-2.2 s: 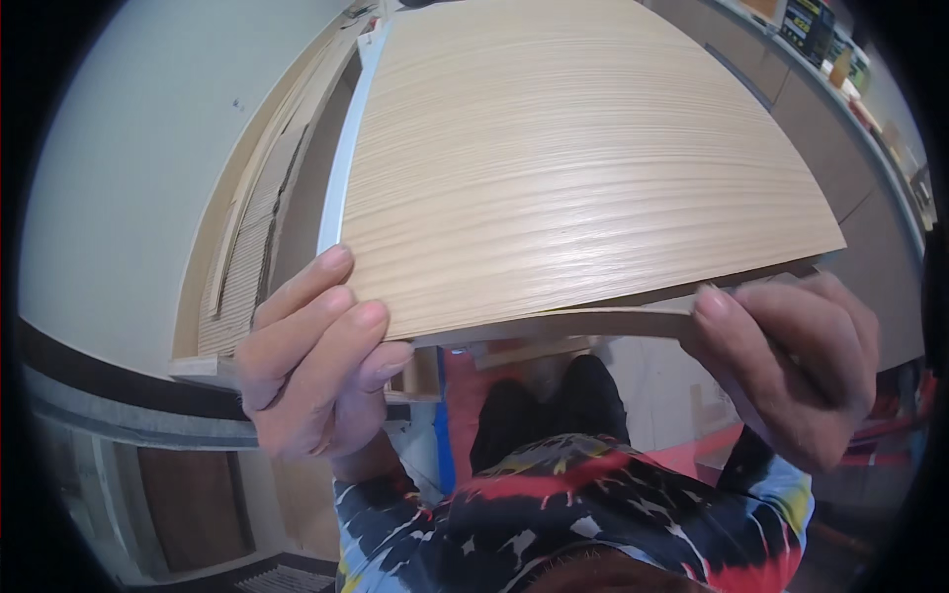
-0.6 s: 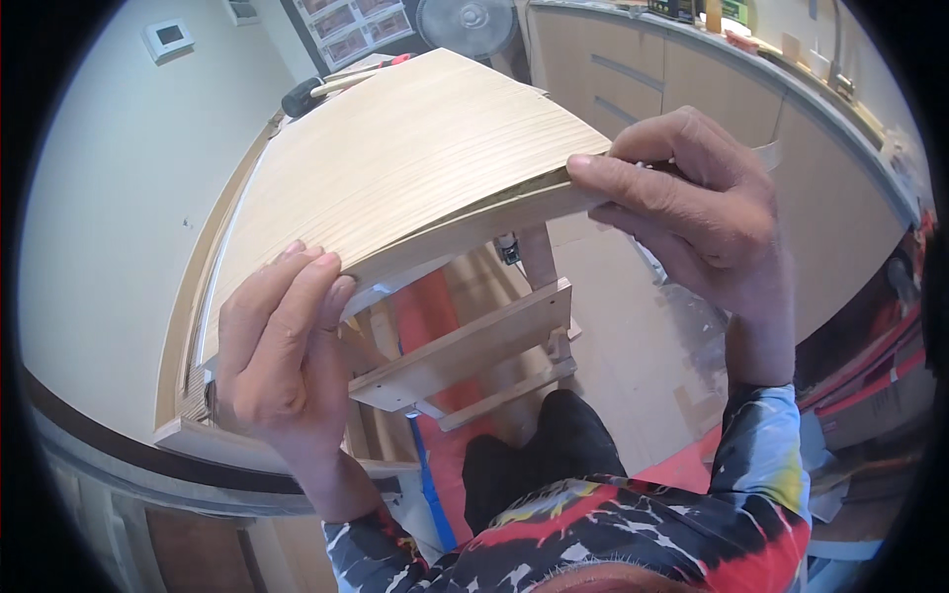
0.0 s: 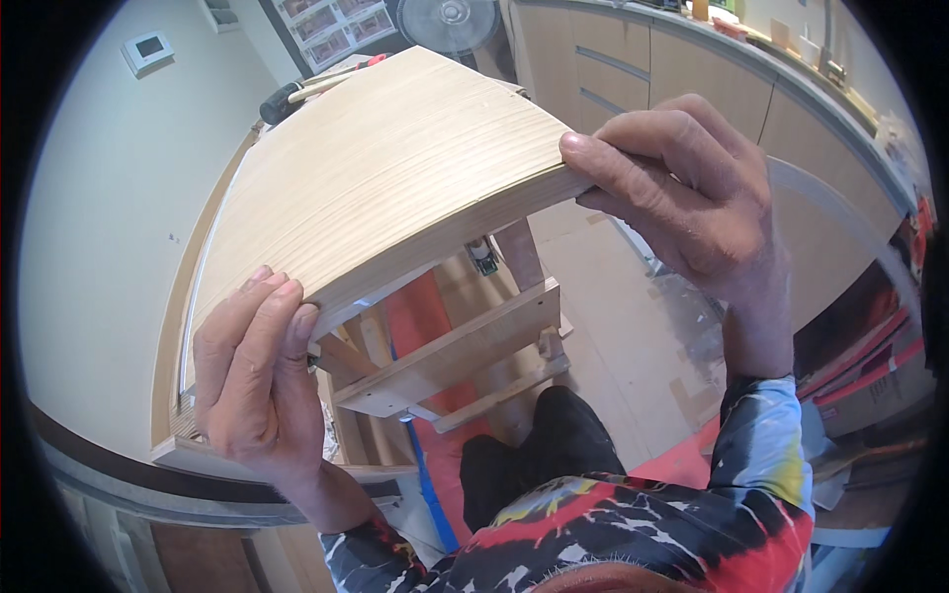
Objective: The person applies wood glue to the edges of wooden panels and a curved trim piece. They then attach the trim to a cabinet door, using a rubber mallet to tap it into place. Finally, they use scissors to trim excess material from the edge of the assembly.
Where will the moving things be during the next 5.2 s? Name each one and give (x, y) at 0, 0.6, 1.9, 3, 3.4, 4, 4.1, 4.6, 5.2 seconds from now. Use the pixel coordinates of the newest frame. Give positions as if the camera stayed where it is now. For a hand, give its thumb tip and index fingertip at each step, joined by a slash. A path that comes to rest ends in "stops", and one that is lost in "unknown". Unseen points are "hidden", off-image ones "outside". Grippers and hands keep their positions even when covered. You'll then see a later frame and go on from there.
wood-grain edge banding strip: (534, 193) (533, 190) (440, 132) (584, 136) (681, 41) stops
black rubber mallet with wooden handle: (294, 96) (294, 96) (294, 96) (294, 96) (294, 96) (294, 96) (294, 96) (338, 94) (215, 55)
left hand: (304, 308)/(289, 284) (305, 301)/(288, 276) (450, 165)/(438, 142) (258, 299)/(250, 266) (194, 372)/(164, 340) (246, 414)/(234, 381) (233, 423)/(220, 377) (380, 200)/(388, 153) (380, 207)/(398, 148)
right hand: (602, 201)/(565, 143) (598, 191)/(564, 128) (605, 150)/(611, 151) (570, 422)/(579, 400) (570, 483)/(581, 473) (586, 536)/(591, 523) (565, 546)/(571, 525) (350, 87)/(363, 83) (214, 48)/(244, 39)

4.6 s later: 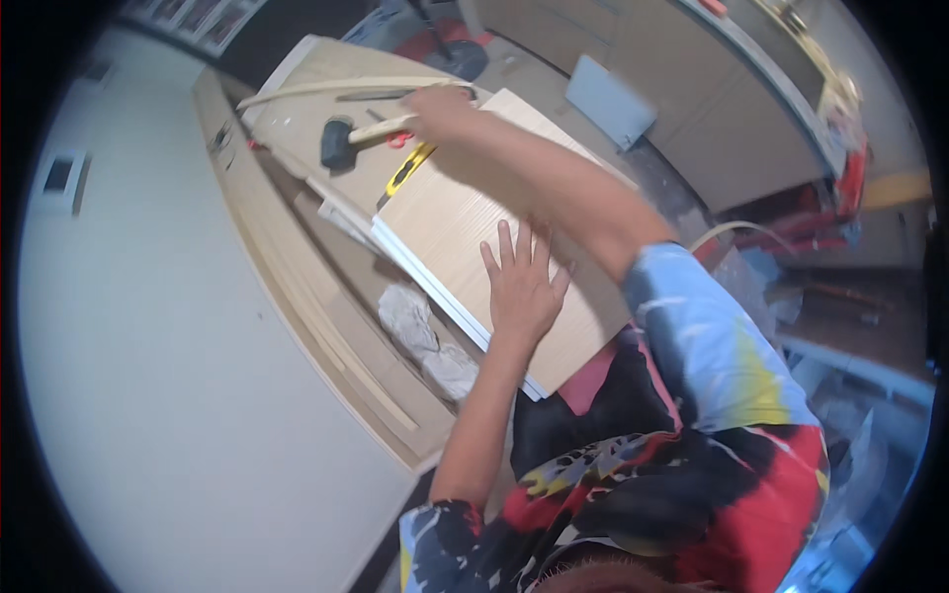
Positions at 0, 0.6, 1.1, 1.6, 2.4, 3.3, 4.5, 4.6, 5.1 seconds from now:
wood-grain cabinet door panel: (504, 237) (504, 237) (509, 236) (513, 228) (507, 232) (497, 231) (491, 226) (488, 222) (497, 208)
black rubber mallet with wooden handle: (368, 135) (320, 198) (676, 324) (674, 311) (657, 304) (627, 330) (526, 407) (518, 392) (519, 390)
left hand: (558, 269)/(535, 230) (556, 270)/(541, 226) (651, 219)/(620, 215) (650, 213)/(612, 215) (650, 211)/(621, 207) (642, 202)/(617, 191) (644, 182)/(615, 170) (641, 178)/(613, 165) (631, 169)/(597, 159)
right hand: (402, 138)/(404, 125) (423, 240)/(435, 213) (674, 329)/(652, 327) (667, 308)/(645, 313) (655, 302)/(634, 313) (618, 331)/(604, 344) (511, 406)/(511, 405) (517, 405)/(514, 402) (517, 405)/(510, 395)

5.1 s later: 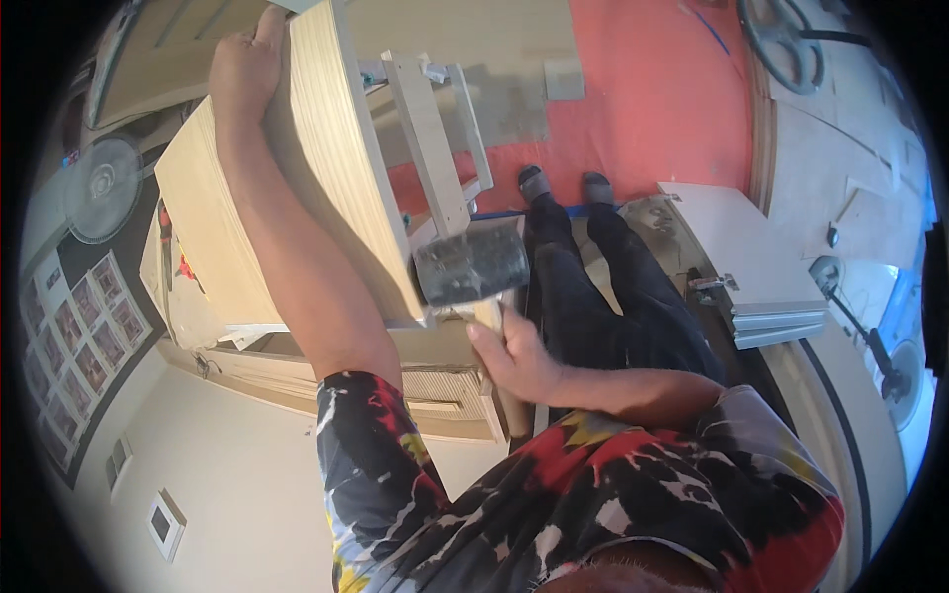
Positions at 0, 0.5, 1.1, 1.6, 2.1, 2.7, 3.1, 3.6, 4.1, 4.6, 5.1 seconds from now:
wood-grain cabinet door panel: (267, 193) (267, 197) (264, 207) (264, 214) (273, 216) stops
black rubber mallet with wooden handle: (482, 294) (451, 176) (434, 61) (431, 39) (463, 46) outside hidden hidden hidden hidden hidden
left hand: (267, 15)/(260, 51) (271, 17)/(269, 52) (279, 26)/(289, 63) (281, 31)/(290, 69) (298, 37)/(304, 74) (387, 104)/(350, 77) (511, 180)/(507, 190) (371, 125)/(383, 122) outside outside (439, 41)/(456, 35)
right hand: (477, 328)/(468, 318) (434, 189)/(437, 217) (416, 63)/(423, 97) (411, 41)/(425, 77) (439, 62)/(450, 86) outside unknown

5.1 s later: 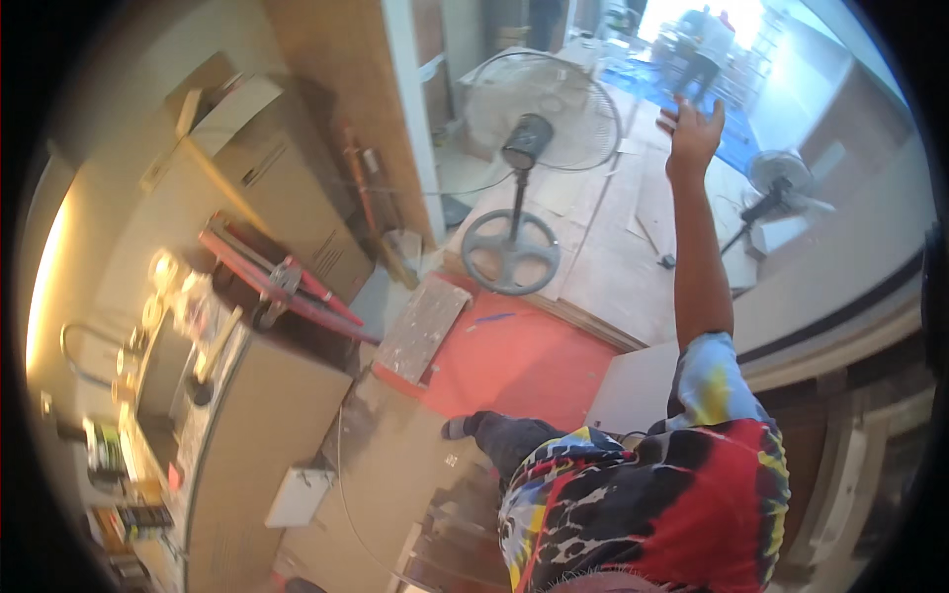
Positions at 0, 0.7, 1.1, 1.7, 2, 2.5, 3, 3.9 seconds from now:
wood-grain edge banding strip: (344, 497) (344, 497) (396, 548) (379, 542) outside outside outside outside
left hand: (444, 541)/(444, 529) outside outside outside outside outside unknown
right hand: (674, 107)/(704, 103) outside outside outside unknown

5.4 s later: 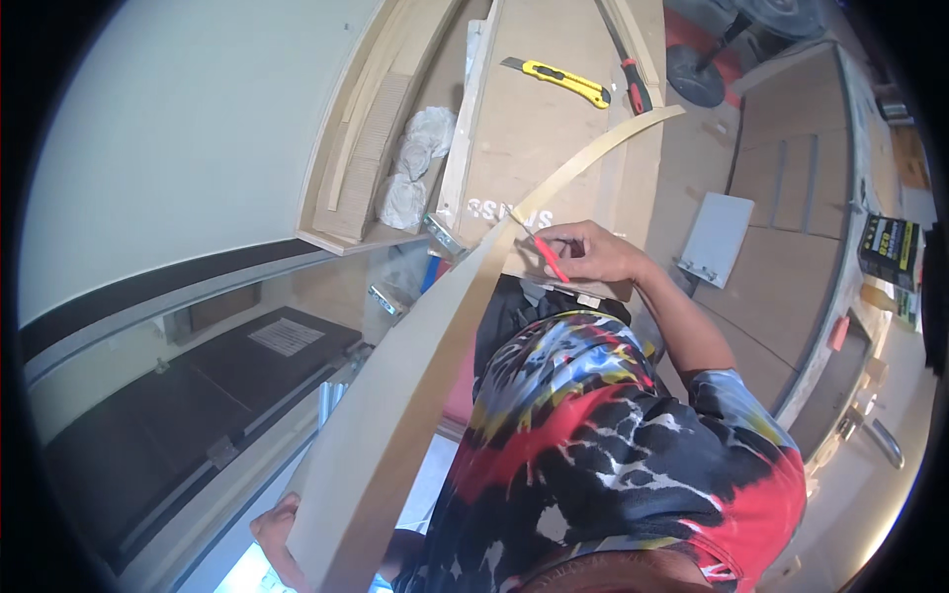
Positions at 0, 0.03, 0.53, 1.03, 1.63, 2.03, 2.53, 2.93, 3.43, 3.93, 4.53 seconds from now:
wood-grain cabinet door panel: (397, 385) (392, 384) (393, 413) (405, 426) (404, 427) (405, 433) (418, 432) (419, 423) (434, 435) (405, 397) (389, 375)
wood-grain edge banding strip: (586, 153) (588, 153) (559, 161) (555, 159) (552, 159) (543, 160) (553, 158) (580, 155) (572, 154) (572, 154) (567, 167)
red-handled scissors: (543, 249) (543, 249) (518, 273) (520, 271) (515, 273) (502, 272) (522, 283) (542, 280) (551, 299) (575, 23) (565, 43)
left hand: (282, 489)/(277, 495) (283, 490)/(278, 496) (322, 525)/(310, 535) (362, 545)/(329, 545) (348, 534)/(320, 539) (346, 561)/(330, 569) (366, 555)/(332, 557) (350, 539)/(308, 549) (355, 542)/(302, 534) (322, 526)/(276, 511) (273, 490)/(228, 473)
right hand: (549, 271)/(532, 243) (549, 271)/(532, 243) (534, 290)/(510, 269) (535, 290)/(512, 267) (536, 288)/(516, 274) (517, 291)/(496, 268) (543, 299)/(524, 282) (555, 305)/(540, 281) (569, 308)/(553, 293) (576, 34)/(582, 30) (548, 190)/(544, 182)

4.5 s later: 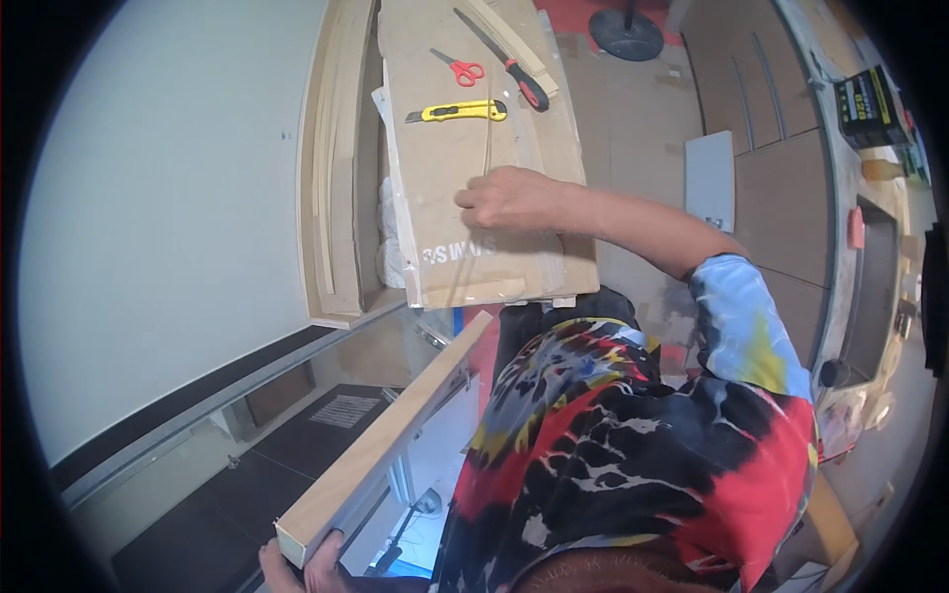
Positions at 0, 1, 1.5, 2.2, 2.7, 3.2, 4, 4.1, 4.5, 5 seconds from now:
wood-grain cabinet door panel: (393, 427) (504, 150) (468, 162) (463, 167) (465, 179) (444, 162) (457, 199) (447, 207) (447, 217) (444, 168)
wood-grain edge banding strip: (483, 193) (711, 255) (679, 200) (797, 249) (710, 158) (527, 83) (478, 51) stops
left hand: (315, 537)/(275, 528) (477, 93)/(404, 56) (418, 105)/(400, 53) (362, 147)/(335, 116) (319, 205)/(281, 164) (398, 191)/(354, 161) (343, 232)/(287, 210) (340, 220)/(275, 213) (323, 265)/(283, 214) (315, 224)/(299, 206)
right hand: (486, 217)/(480, 211) (738, 217)/(707, 194) (793, 168)/(784, 169) (835, 214)/(834, 197) (685, 133)/(681, 118) (475, 59)/(475, 47) (582, 166)/(570, 163) (614, 165)/(602, 159) (682, 235)/(668, 176) (567, 179)/(559, 151)

